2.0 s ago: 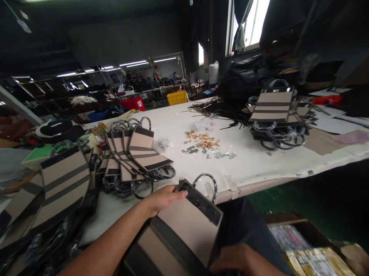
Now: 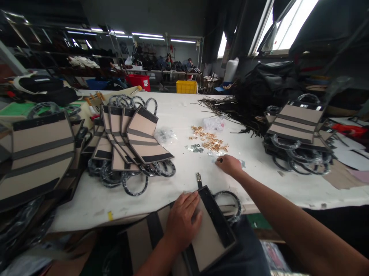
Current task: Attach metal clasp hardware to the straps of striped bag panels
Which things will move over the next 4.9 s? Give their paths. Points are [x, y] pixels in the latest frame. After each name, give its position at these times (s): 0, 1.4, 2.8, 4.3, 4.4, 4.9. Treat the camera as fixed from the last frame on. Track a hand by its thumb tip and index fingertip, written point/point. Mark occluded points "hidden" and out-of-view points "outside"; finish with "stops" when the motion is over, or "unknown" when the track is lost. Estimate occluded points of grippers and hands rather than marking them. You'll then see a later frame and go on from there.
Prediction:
striped beige and black bag panel with handles: [173, 236] [175, 239] [178, 244] [180, 237] stops
narrow silver backing plate: [217, 161] hidden hidden [207, 197] stops
left hand: [198, 212]/[203, 197] [207, 219]/[203, 197] [202, 201]/[204, 198] [210, 208]/[208, 197] stops
right hand: [218, 163]/[218, 163] [212, 204]/[205, 195] [209, 195]/[204, 196] [223, 217]/[219, 215] [222, 216]/[219, 215] [220, 219]/[219, 216]

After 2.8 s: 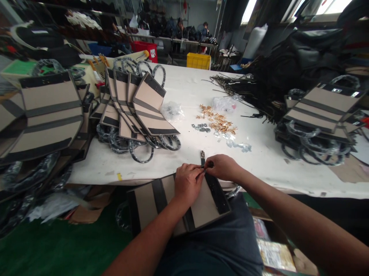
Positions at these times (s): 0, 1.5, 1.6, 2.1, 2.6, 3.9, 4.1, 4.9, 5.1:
left hand: [203, 174]/[205, 172] [209, 181]/[208, 171] [209, 181]/[208, 171] [209, 182]/[208, 172] [209, 182]/[208, 172] [209, 182]/[208, 172] [209, 182]/[208, 172] [207, 180]/[208, 171] [205, 179]/[207, 170]
right hand: [210, 170]/[205, 170] [221, 189]/[217, 187] [220, 189]/[217, 188] [218, 190]/[216, 188] [218, 189]/[220, 192] [216, 189]/[218, 192] [217, 189]/[219, 193] [217, 188]/[216, 190] [224, 177]/[221, 178]

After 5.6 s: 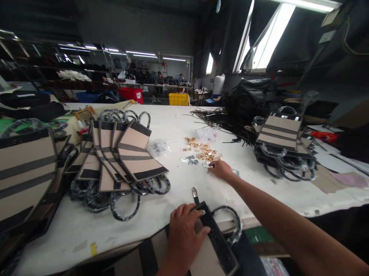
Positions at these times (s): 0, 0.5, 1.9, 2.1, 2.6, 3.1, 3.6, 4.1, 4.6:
striped beige and black bag panel with handles: [170, 257] [174, 269] [176, 271] [177, 274] [179, 274] [181, 274] outside stops
square silver backing plate: [210, 165] [206, 165] [215, 236] [215, 238] [214, 234] [215, 235] [216, 231] stops
slim metal hand tool: hidden hidden hidden hidden [213, 205] [205, 203] [213, 203] [210, 194] [195, 205]
left hand: [205, 227]/[204, 214] [208, 230]/[204, 214] [205, 227]/[206, 215] [202, 221]/[206, 214] [202, 217]/[204, 213] [199, 215]/[198, 204] [201, 211]/[192, 217] [200, 210]/[194, 216] unknown
right hand: [210, 168]/[209, 166] [207, 165]/[206, 164] [216, 234]/[212, 229] [216, 225]/[218, 226] [221, 179]/[228, 193] [201, 198]/[208, 212] [210, 188]/[217, 204] [202, 180]/[213, 195] [187, 198]/[198, 213]

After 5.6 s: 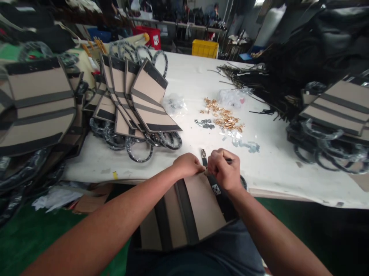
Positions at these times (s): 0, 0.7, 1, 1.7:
striped beige and black bag panel with handles: [183, 212] [183, 203] [182, 202] [180, 200]
slim metal hand tool: [216, 163] [223, 163] [224, 162] [238, 183]
left hand: [205, 167]/[198, 170] [223, 218]/[218, 185] [220, 238]/[222, 194] [217, 229]/[221, 194]
right hand: [216, 147]/[223, 165] [215, 150]/[221, 165] [215, 150]/[220, 165] [249, 160]/[253, 174]

